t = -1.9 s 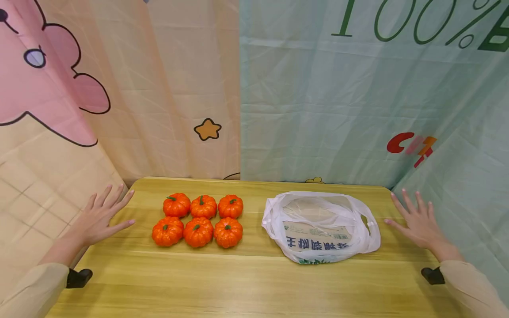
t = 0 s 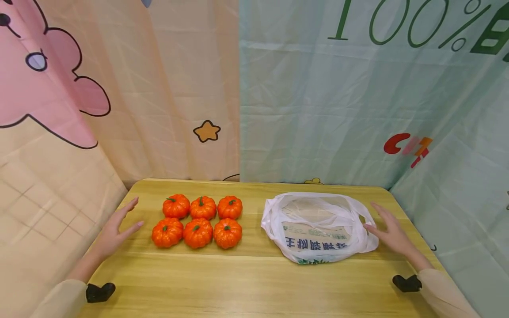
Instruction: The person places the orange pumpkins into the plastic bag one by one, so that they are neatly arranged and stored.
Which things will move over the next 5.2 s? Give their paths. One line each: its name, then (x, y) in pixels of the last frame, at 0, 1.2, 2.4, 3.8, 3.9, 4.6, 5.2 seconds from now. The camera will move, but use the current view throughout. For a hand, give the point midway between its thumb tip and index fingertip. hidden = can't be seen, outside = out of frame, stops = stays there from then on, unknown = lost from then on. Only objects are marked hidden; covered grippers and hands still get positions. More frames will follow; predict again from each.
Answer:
small orange pumpkin: (167, 232) (167, 232) (167, 232) (169, 226) (170, 226) (193, 222) (224, 218)
left hand: (137, 212) (163, 227) (167, 229) (168, 225) (169, 225) (195, 220) (227, 217)
right hand: (368, 215) (354, 221) stops

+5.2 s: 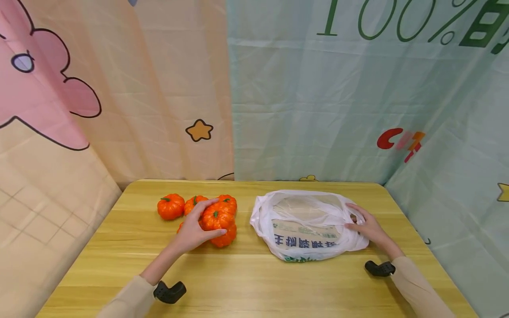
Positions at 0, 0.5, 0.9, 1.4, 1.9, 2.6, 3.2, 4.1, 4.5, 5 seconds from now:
small orange pumpkin: (217, 217) (245, 213) (263, 212) (283, 209) (302, 204) (321, 208) (325, 210) (327, 207) stops
left hand: (220, 216) (249, 212) (267, 210) (287, 207) (306, 203) (324, 206) (327, 208) (327, 206) stops

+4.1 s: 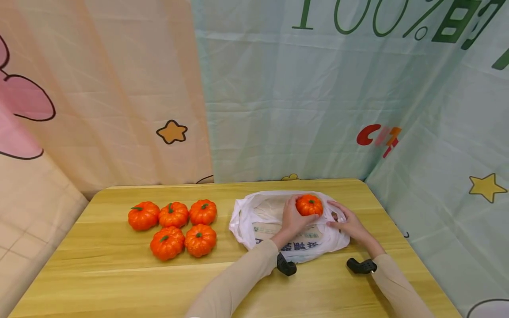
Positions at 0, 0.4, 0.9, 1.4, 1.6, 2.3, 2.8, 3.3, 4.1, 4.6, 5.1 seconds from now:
left hand: (309, 206) (309, 204) (307, 203) (306, 205) (305, 204) (295, 201) (280, 202) (257, 202) (209, 199) (174, 197) (137, 197)

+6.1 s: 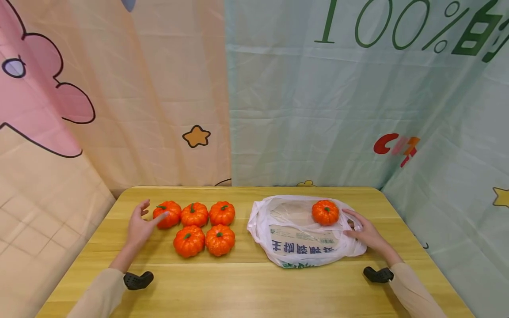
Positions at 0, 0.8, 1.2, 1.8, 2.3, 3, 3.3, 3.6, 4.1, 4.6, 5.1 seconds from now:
small orange pumpkin: (167, 214) (167, 213) (167, 213) (167, 213) (166, 213) (160, 211) (162, 211) (165, 209) (184, 209) (223, 216) (255, 218)
left hand: (154, 207) (161, 212) (162, 212) (161, 213) (160, 213) (153, 211) (154, 211) (158, 208) (179, 208) (219, 215) (251, 217)

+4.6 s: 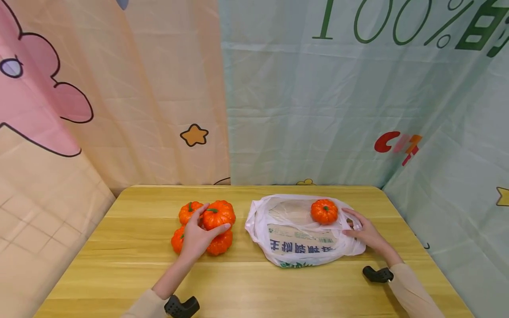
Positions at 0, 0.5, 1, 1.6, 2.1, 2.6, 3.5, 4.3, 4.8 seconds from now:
small orange pumpkin: (218, 216) (251, 218) (262, 214) (284, 211) (302, 215) stops
left hand: (216, 215) (248, 217) (261, 211) (284, 209) (302, 213) (300, 210) (296, 211) (296, 213) (293, 214)

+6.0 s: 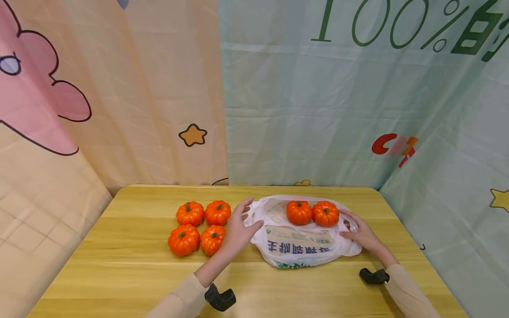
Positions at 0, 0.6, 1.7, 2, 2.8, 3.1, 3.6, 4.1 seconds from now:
left hand: (257, 210) (208, 207) (164, 238) (170, 243) (178, 241) (179, 240) (179, 241) (174, 243)

